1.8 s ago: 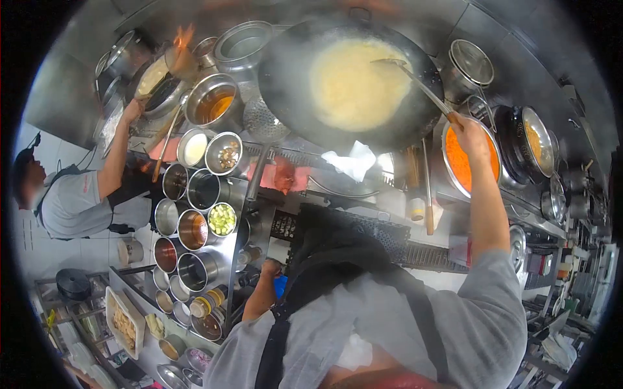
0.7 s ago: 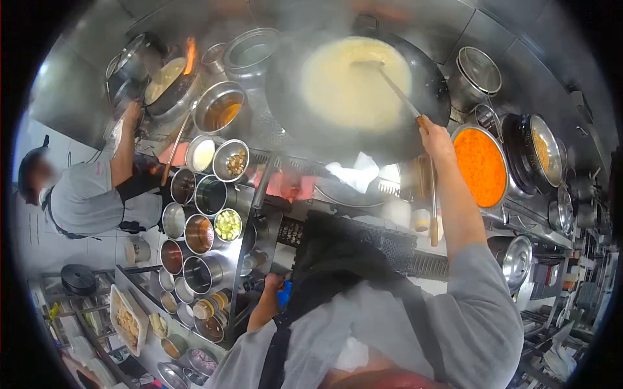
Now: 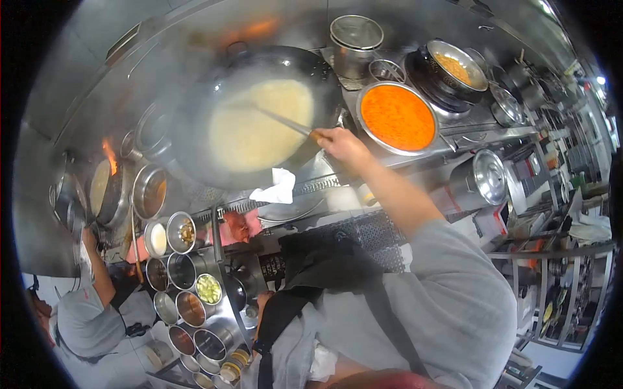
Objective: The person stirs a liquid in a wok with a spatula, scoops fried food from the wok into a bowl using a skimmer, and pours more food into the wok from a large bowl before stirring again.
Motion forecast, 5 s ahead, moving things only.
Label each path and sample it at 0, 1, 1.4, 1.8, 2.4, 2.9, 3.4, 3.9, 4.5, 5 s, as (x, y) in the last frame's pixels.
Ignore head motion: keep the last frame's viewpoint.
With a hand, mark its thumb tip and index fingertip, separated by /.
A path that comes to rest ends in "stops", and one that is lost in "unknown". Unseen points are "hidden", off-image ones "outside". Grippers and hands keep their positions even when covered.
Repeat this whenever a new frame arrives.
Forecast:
long metal spatula with wooden handle: (282, 120) (320, 144) (273, 132) (290, 95) (310, 145) (266, 125) (317, 92) (327, 111) (464, 82) (498, 82)
left hand: (274, 290)/(275, 294) (278, 307)/(280, 311) (277, 298)/(277, 298) (277, 308)/(280, 314) (281, 292)/(278, 291) (273, 307)/(272, 309) (276, 301)/(275, 304) (279, 287)/(279, 290) (368, 251)/(366, 253) (470, 92)/(468, 95)
right hand: (319, 138)/(317, 129) (380, 155)/(372, 143) (315, 146)/(309, 138) (319, 109)/(319, 103) (375, 158)/(366, 146) (298, 136)/(295, 130) (354, 106)/(351, 95) (381, 160)/(383, 144) (484, 138)/(484, 122) (517, 120)/(517, 108)

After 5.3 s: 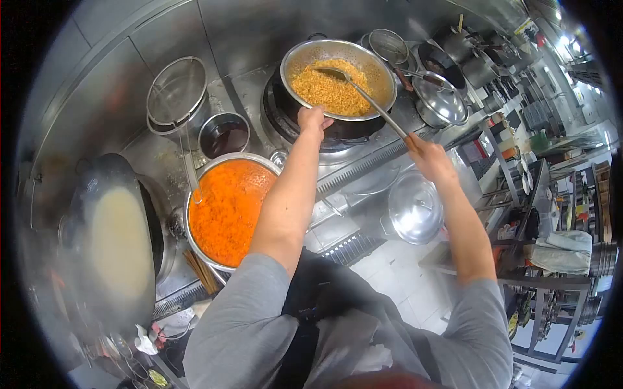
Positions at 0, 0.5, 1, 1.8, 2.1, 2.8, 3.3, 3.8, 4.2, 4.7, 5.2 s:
long metal spatula with wooden handle: (375, 105) (376, 111) (392, 100) (391, 93) (393, 105) (403, 127) (389, 123) (409, 137) (373, 150) (164, 282) (353, 159)
left hand: (323, 104)/(322, 104) (323, 105)/(321, 104) (324, 105)/(323, 107) (325, 106)/(323, 107) (325, 106)/(323, 106) (321, 103)/(321, 100) (320, 105)/(321, 100) (325, 128)/(317, 124) (318, 324)/(316, 319) (255, 364)/(253, 358) (241, 357)/(242, 357)
right hand: (414, 153)/(415, 131) (425, 162)/(421, 140) (442, 154)/(438, 132) (428, 137)/(427, 119) (436, 152)/(433, 130) (413, 191)/(420, 177) (404, 186)/(410, 174) (420, 198)/(415, 188) (416, 228)/(417, 207) (278, 307)/(255, 298) (372, 258)/(384, 225)

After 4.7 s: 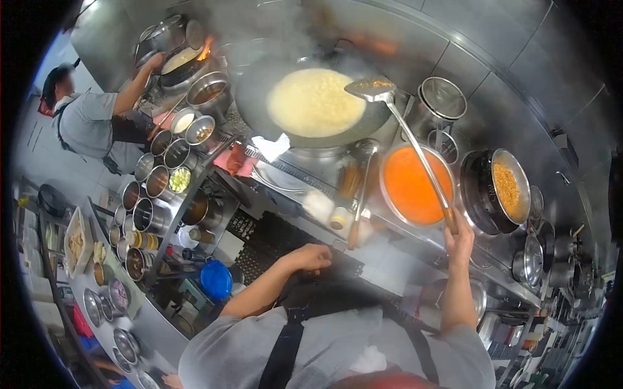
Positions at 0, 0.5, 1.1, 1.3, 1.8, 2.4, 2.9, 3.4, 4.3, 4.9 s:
long metal spatula with wooden handle: (416, 146) (532, 193) (504, 165) (426, 134) (325, 118) (352, 100) (348, 135) (274, 123) (308, 94) (324, 116)
left hand: (329, 260)/(328, 256) (304, 250)/(300, 252) (288, 268)/(285, 270) (264, 282)/(263, 281) (245, 279)/(245, 281) (233, 269)/(230, 269) (241, 257)/(240, 254) (269, 147)/(271, 142) (291, 110)/(285, 107) (294, 124)/(289, 125)
right hand: (450, 225)/(456, 205) (505, 242)/(517, 233) (501, 233)/(510, 221) (471, 193)/(474, 174) (356, 150)/(354, 137) (373, 126)/(373, 117) (393, 170)/(391, 155) (263, 178)/(264, 154) (401, 261)/(403, 250) (395, 265)/(395, 256)

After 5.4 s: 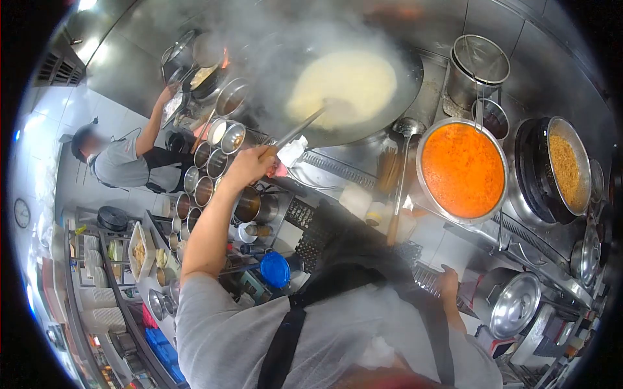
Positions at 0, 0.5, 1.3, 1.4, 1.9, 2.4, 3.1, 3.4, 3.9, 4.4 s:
long metal spatula with wooden handle: (301, 127) (325, 86) (256, 126) (258, 135) (305, 99) (345, 83) (296, 132) (310, 104) (342, 88) (350, 136)
left hand: (272, 154)/(272, 149) (307, 109)/(304, 105) (216, 155)/(218, 143) (223, 163)/(225, 151) (281, 124)/(282, 116) (319, 106)/(317, 97) (260, 158)/(263, 153) (287, 133)/(286, 121) (321, 112)/(319, 101) (351, 182)/(347, 161)
right hand: (441, 271)/(443, 263) (445, 283)/(445, 279) (436, 279)/(438, 275) (436, 279)/(439, 276) (446, 279)/(447, 271) (437, 294)/(440, 290) (438, 277)/(441, 271) (441, 276)/(443, 272) (439, 289)/(440, 282) (402, 236)/(406, 220)

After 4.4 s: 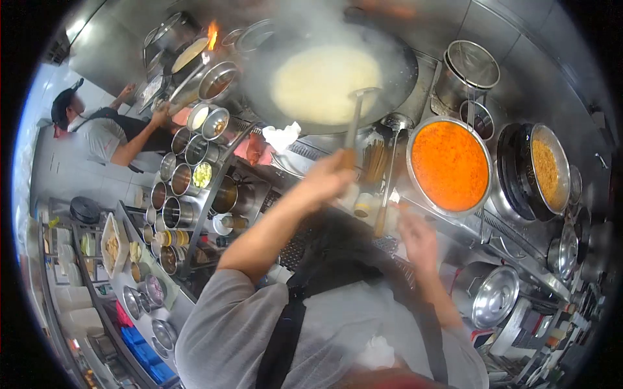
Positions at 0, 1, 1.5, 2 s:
long metal spatula with wooden handle: (354, 124) (319, 79) (384, 68) (352, 108)
left hand: (355, 169)/(347, 149) (285, 141)/(289, 132) (288, 138)/(289, 127) (272, 140)/(276, 128)
right hand: (401, 225)/(404, 210) (345, 105)/(350, 97) (414, 86)/(418, 79) (399, 144)/(393, 126)

